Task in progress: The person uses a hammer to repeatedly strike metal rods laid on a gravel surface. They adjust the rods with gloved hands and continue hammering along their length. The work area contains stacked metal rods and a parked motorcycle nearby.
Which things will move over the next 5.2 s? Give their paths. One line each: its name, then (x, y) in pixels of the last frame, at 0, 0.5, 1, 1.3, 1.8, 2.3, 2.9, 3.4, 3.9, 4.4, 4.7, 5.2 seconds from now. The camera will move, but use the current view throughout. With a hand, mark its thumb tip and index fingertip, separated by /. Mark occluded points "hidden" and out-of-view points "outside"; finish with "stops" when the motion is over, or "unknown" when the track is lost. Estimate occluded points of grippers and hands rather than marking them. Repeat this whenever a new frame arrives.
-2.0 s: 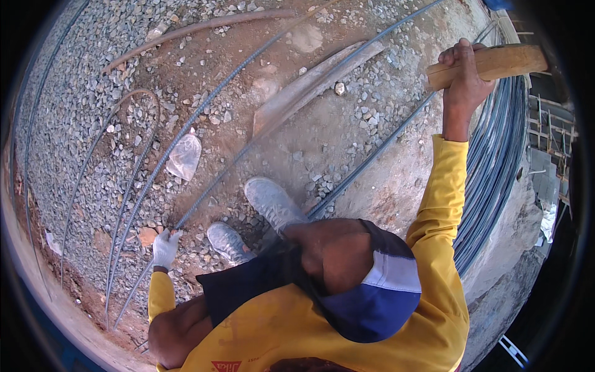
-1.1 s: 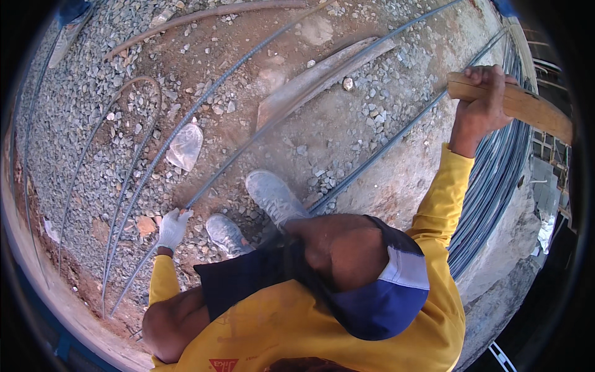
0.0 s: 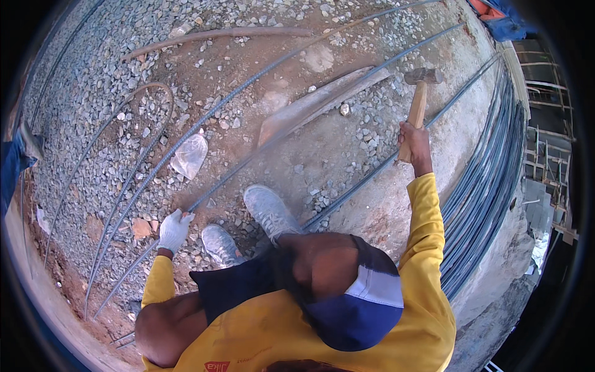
wooden-handled sledge hammer: (418, 104) (483, 99) (469, 73) (382, 108) (516, 103) (342, 104) (368, 109) (367, 152) (380, 137) (405, 111) (392, 127) (369, 154)
long steel rebar rod: (262, 149) (260, 154) (258, 152) (258, 151) (257, 149) (259, 151) (260, 147) (254, 152) (254, 156) (256, 153) (254, 155) (251, 157)
left hand: (191, 217)/(183, 220) (190, 219)/(184, 222) (194, 213)/(185, 218) (194, 213)/(185, 218) (196, 208)/(189, 212) (200, 210)/(192, 213) (201, 206)/(191, 212) (184, 220)/(174, 229) (197, 212)/(184, 220) (195, 213)/(184, 221) (196, 218)/(184, 221) (180, 233)/(172, 230)
right hand: (400, 123)/(401, 126) (432, 89)/(437, 94) (423, 95)/(428, 97) (364, 117)/(370, 121) (473, 92)/(475, 96) (345, 144)/(352, 140) (352, 133)/(355, 132) (352, 169)/(353, 169) (365, 157)/(367, 159) (379, 105)/(385, 110) (374, 145)/(376, 147) (353, 172)/(354, 174)

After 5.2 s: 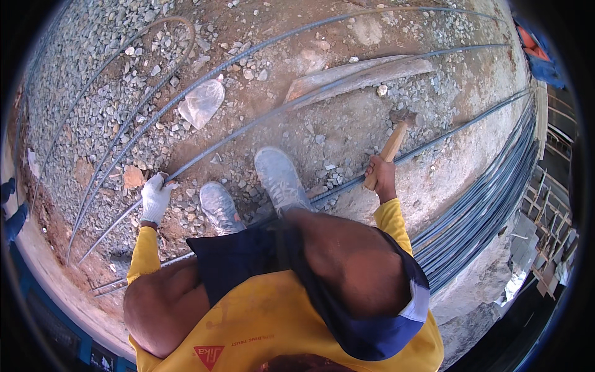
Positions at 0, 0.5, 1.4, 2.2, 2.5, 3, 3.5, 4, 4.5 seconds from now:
wooden-handled sledge hammer: (393, 142) (423, 142) (346, 145) (530, 161) (409, 107) (472, 124) (409, 144) (422, 121) (444, 139)
long steel rebar rod: (268, 114) (271, 120) (270, 123) (274, 114) (275, 110) (276, 108) (274, 108) (274, 127) (272, 121)
left hand: (175, 185)/(167, 181) (201, 175)/(191, 177) (201, 175)/(195, 184) (189, 173)/(175, 179) (188, 181)/(172, 178) (183, 181)/(173, 184) (177, 175)/(165, 179) (193, 192)/(181, 188) (190, 191)/(178, 195)
right hand: (372, 155)/(373, 158) (401, 159)/(402, 161) (336, 172)/(339, 174) (492, 114)/(492, 121) (388, 124)/(388, 128) (422, 116)/(425, 117) (385, 156)/(386, 157) (394, 145)/(395, 146) (411, 159)/(413, 159)

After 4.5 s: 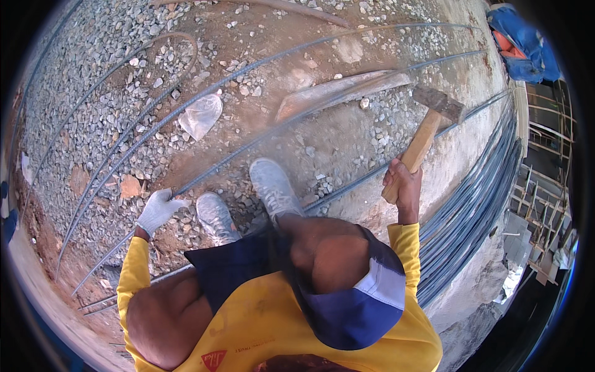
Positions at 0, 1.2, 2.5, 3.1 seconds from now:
wooden-handled sledge hammer: (423, 138) (354, 173) (346, 181) (363, 175)
long steel rebar rod: (265, 136) (277, 130) (274, 132) (271, 125)
left hand: (186, 202)/(174, 207) (184, 200)/(173, 202) (163, 204)/(156, 210) (164, 201)/(152, 205)
right hand: (395, 158)/(396, 159) (338, 196)/(338, 197) (338, 155)/(357, 148) (365, 168)/(354, 167)

